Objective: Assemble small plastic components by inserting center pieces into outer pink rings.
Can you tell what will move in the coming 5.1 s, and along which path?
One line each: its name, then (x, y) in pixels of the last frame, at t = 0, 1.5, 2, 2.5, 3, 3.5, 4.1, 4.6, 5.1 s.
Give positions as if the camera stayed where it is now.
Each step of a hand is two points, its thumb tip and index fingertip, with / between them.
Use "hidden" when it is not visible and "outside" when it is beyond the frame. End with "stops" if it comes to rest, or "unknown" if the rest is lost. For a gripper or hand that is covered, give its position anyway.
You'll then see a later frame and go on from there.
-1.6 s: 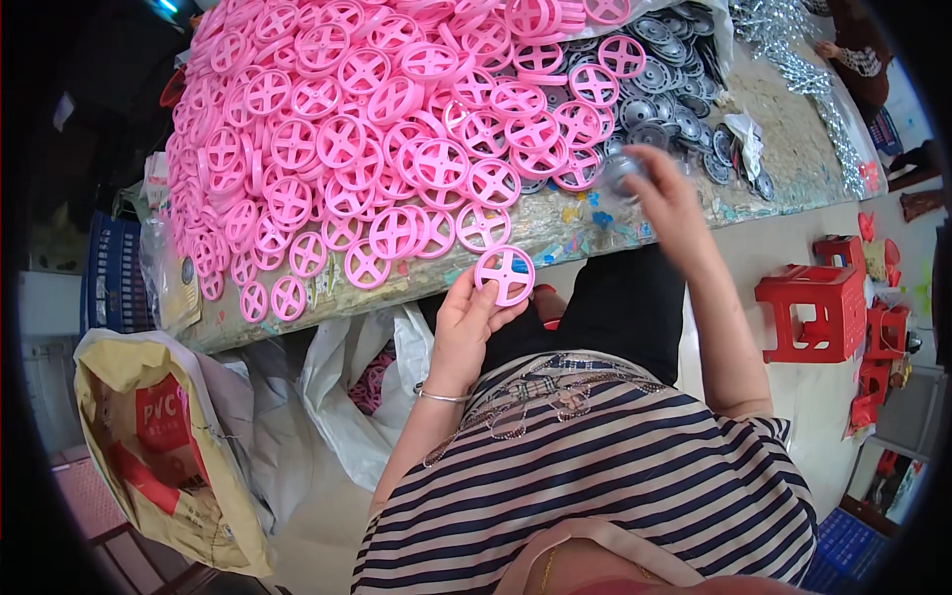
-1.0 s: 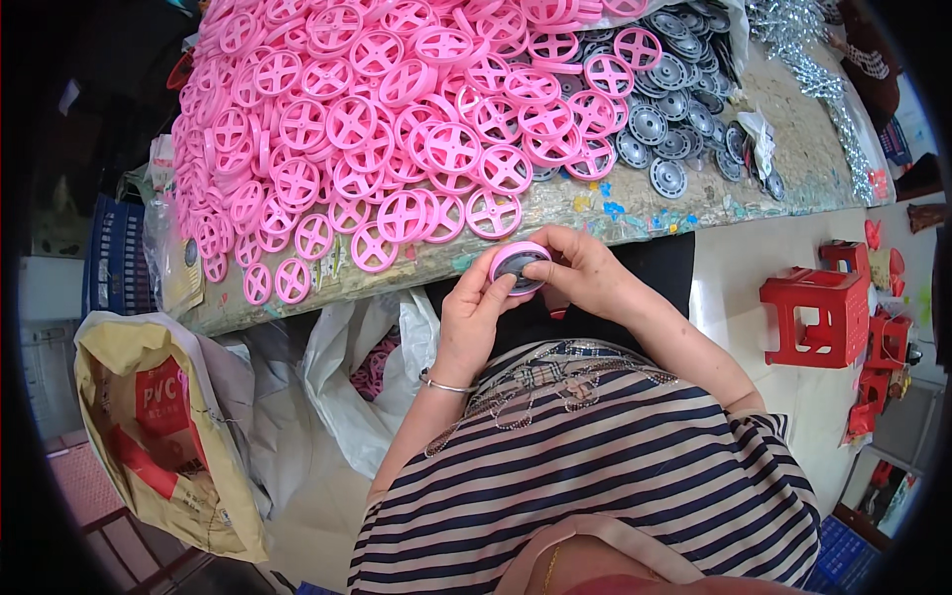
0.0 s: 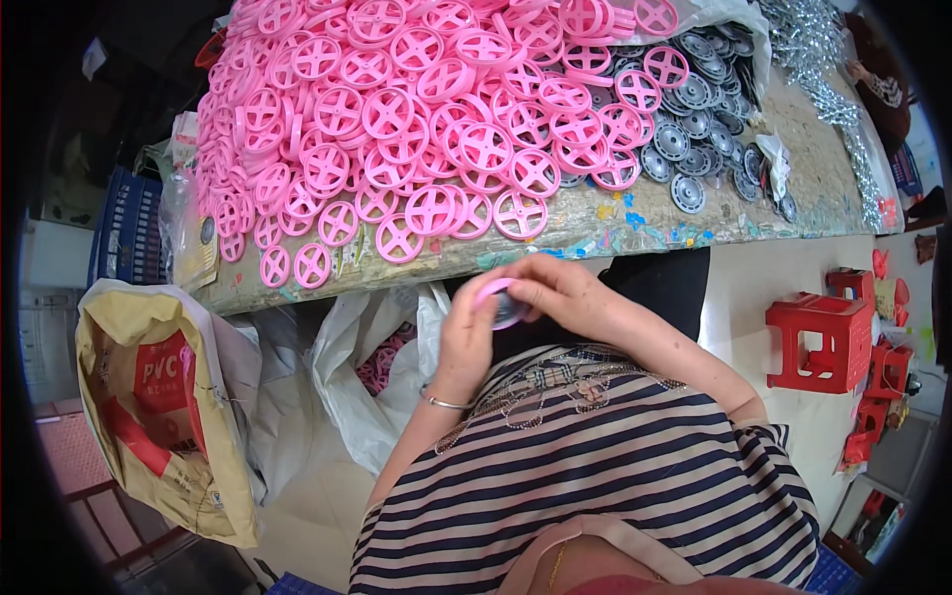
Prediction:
pink spoked ring: (521, 213) (524, 270) (536, 253) (541, 239) (540, 258) (546, 254) (525, 288) (517, 276) (526, 284)
gray center disc: hidden hidden (567, 163) (545, 243) (540, 264) (543, 259) (524, 299) (515, 283) (522, 291)
left hand: (488, 294)/(491, 271) (503, 264)/(526, 252) (516, 247)/(534, 238) (527, 244)/(536, 227) (521, 259)/(532, 237) (525, 266)/(511, 228) (500, 279)/(514, 266) (524, 293)/(482, 222) (546, 290)/(531, 252)
right hand: (517, 283)/(510, 277) (569, 181)/(565, 149) (569, 171)/(573, 127) (555, 242)/(544, 204) (546, 262)/(548, 248) (545, 262)/(538, 242) (521, 280)/(520, 271) stops

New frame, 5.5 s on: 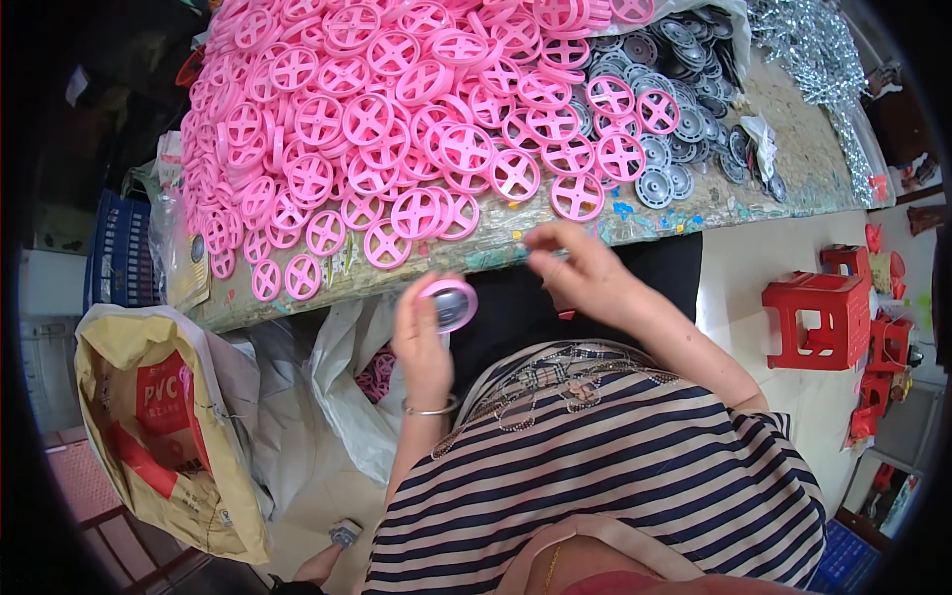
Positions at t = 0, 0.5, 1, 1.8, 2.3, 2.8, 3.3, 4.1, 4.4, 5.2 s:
pink spoked ring: (577, 196) (572, 197) (514, 252) (532, 243) (531, 238) (521, 240) (537, 260) (376, 332) hidden hidden
gray center disc: (653, 187) (653, 187) (655, 189) (537, 242) (533, 239) (520, 241) (533, 270) (379, 335) hidden hidden
pink spoked ring: (620, 156) (620, 156) (620, 156) (620, 156) (620, 156) (620, 156) (620, 156) (550, 222) (557, 214) (532, 261)
left hand: (424, 296)/(435, 276) (386, 317)/(395, 321) (496, 255)/(518, 246) (518, 249)/(523, 229) (518, 247)/(526, 223) (503, 250)/(515, 223) (566, 296)/(514, 200) (369, 323)/(373, 309) (390, 330)/(385, 318) (517, 262)/(530, 245)
right hand: (536, 262)/(532, 241) (576, 227)/(586, 217) (636, 209)/(645, 176) (552, 234)/(541, 207) (544, 232)/(534, 207) (538, 258)/(533, 224) (531, 271)/(520, 248) (553, 256)/(560, 230) (561, 237)/(571, 229) (647, 190)/(652, 165)

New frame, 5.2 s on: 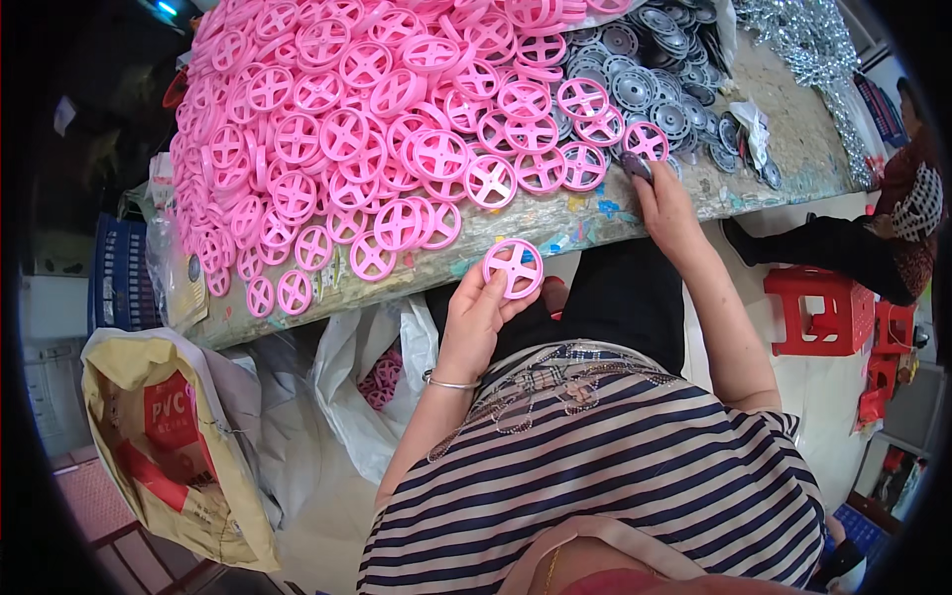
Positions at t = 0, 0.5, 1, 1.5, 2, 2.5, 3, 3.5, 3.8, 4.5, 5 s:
pink spoked ring: (512, 268) (518, 264) (507, 285) (387, 381) hidden hidden hidden hidden hidden hidden hidden
gray center disc: (635, 167) (515, 270) (500, 290) (389, 383) hidden hidden hidden hidden hidden hidden hidden
pink spoked ring: (489, 181) (489, 181) (489, 181) (487, 182) (487, 257) (496, 269) (498, 257) (503, 274) (430, 306) hidden hidden
gray center disc: hidden hidden hidden (632, 87) (632, 87) (622, 89) (504, 234) (501, 280) (428, 308) hidden hidden
pink spoked ring: (582, 98) (582, 98) (582, 98) (582, 98) (582, 98) (582, 98) (582, 98) (582, 98) (582, 98) (556, 112) (495, 275)
left hand: (497, 270)/(510, 251) (510, 279)/(509, 246) (475, 285)/(486, 263) (361, 363)/(354, 356) (471, 253)/(478, 230) (472, 266)/(486, 246) (480, 262)/(485, 236) (490, 281)/(491, 252) (406, 307)/(409, 286) (416, 304)/(415, 280) (478, 268)/(491, 252)
right hand: (628, 185)/(632, 159) (531, 270)/(518, 231) (531, 267)/(522, 263) (489, 212)/(493, 187) (500, 282)/(495, 262) (617, 97)/(627, 72) (525, 218)/(507, 186) (511, 273)/(507, 258) (544, 232)/(537, 220) (553, 145)/(564, 89) (629, 133)/(635, 95)

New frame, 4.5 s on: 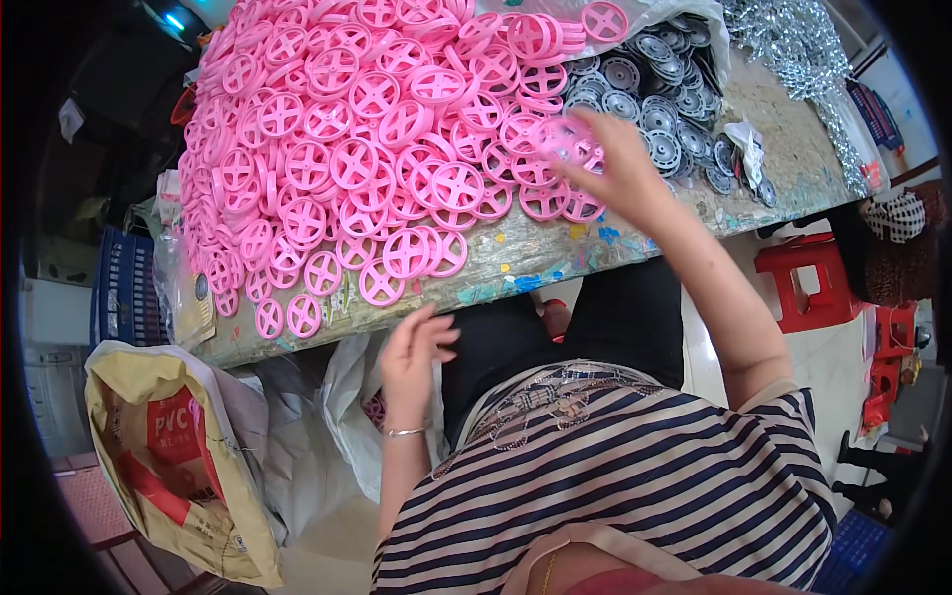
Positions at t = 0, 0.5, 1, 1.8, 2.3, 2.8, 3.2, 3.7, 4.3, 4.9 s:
pink spoked ring: (562, 143) (503, 301) (512, 299) (510, 291) (523, 304) (486, 311) (371, 391) hidden hidden hidden
gray center disc: (635, 144) (635, 144) (629, 135) (510, 297) (524, 305) (484, 311) (371, 390) hidden hidden hidden
pink spoked ring: (597, 155) (597, 155) (597, 155) (597, 155) (597, 155) (597, 155) (596, 158) (588, 140) (519, 255) (510, 280)
gray center disc: hidden hidden hidden hidden hidden hidden hidden hidden (519, 257) (510, 282)
left hand: (426, 327)/(424, 304) (486, 292)/(499, 277) (503, 306)/(502, 276) (503, 308)/(497, 273) (500, 304)/(511, 283) (457, 307)/(466, 292) (358, 383)/(351, 379) (403, 351)/(399, 338) (487, 256)/(487, 220) (477, 272)/(492, 250)
right hand: (558, 174)/(569, 119) (631, 159)/(637, 122) (631, 148)/(630, 120) (520, 289)/(509, 256) (524, 296)/(520, 294) (560, 268)/(540, 275) (607, 181)/(608, 142) (596, 159)/(590, 132) (545, 242)/(525, 229) (520, 276)/(509, 257)

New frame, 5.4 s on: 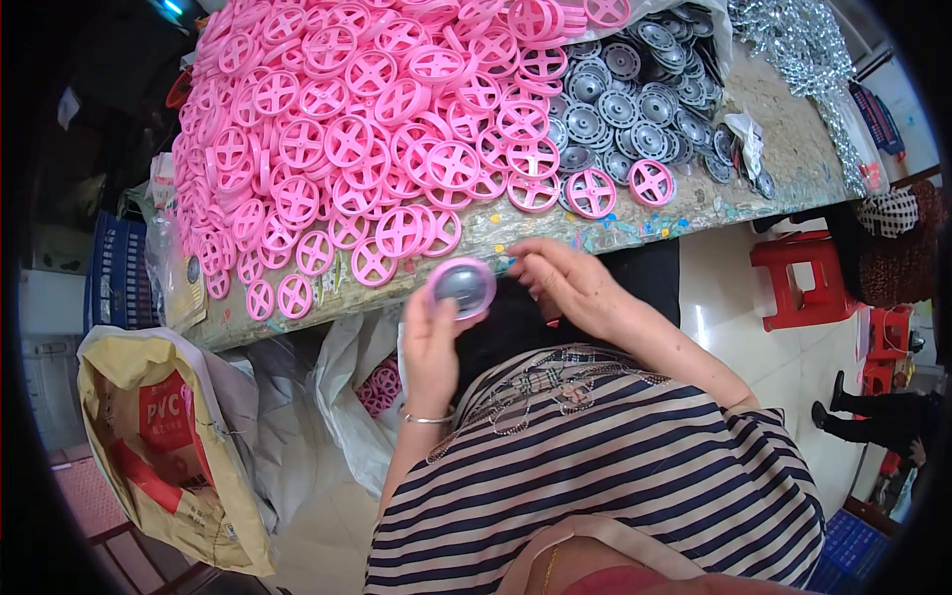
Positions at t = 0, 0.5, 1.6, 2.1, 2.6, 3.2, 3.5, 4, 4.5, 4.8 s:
pink spoked ring: (591, 192) (593, 183) (517, 262) (506, 259) (514, 280) (501, 285) (510, 286) (374, 331) hidden hidden
gray center disc: (577, 161) (577, 161) (591, 137) (513, 258) (518, 286) (503, 290) (510, 293) (376, 335) hidden hidden
gray center disc: hidden hidden (585, 186) (585, 186) (585, 186) (585, 186) (585, 186) (584, 184) (589, 183) (554, 181)
left hand: (448, 302)/(450, 281) (361, 354)/(352, 345) (504, 278)/(508, 255) (515, 279)/(489, 232) (505, 284)/(501, 257) (524, 289)/(483, 230) (536, 289)/(519, 255) (369, 324)/(369, 307) (386, 321)/(389, 314) (474, 273)/(478, 257)
right hand: (533, 260)/(519, 253) (587, 206)/(605, 156) (595, 150)/(590, 132) (527, 258)/(515, 218) (526, 283)/(522, 264) (514, 285)/(504, 267) (517, 285)/(508, 275) (581, 207)/(584, 176) (584, 186)/(592, 156) (552, 183)/(559, 165)

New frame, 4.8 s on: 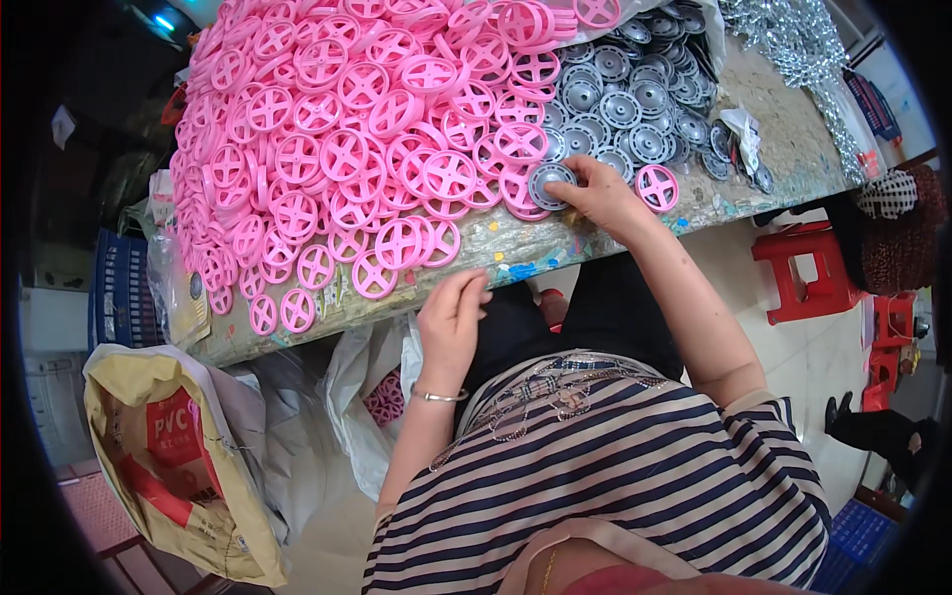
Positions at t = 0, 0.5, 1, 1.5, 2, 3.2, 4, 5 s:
pink spoked ring: (525, 183) (519, 190) (514, 214) (526, 248) (537, 267) hidden hidden hidden
gray center disc: (552, 186) (545, 187) (522, 217) (529, 253) (534, 268) hidden hidden hidden
pink spoked ring: (656, 187) (656, 187) (656, 187) (656, 187) (656, 187) (685, 167) (526, 251) (516, 260)
gray center disc: hidden hidden hidden hidden hidden (660, 171) (528, 261) (520, 265)
left hand: (474, 282)/(478, 266) (508, 209)/(499, 192) (505, 226)/(511, 209) (510, 258)/(513, 230) (509, 266)/(511, 237) (415, 330)/(419, 315) (511, 273)/(511, 247) (510, 280)/(502, 260)
right hand: (550, 188)/(556, 170) (541, 192)/(547, 175) (530, 221)/(521, 184) (531, 260)/(528, 233) (543, 248)/(530, 244) (673, 169)/(667, 166) (542, 258)/(532, 229) (537, 273)/(541, 232)

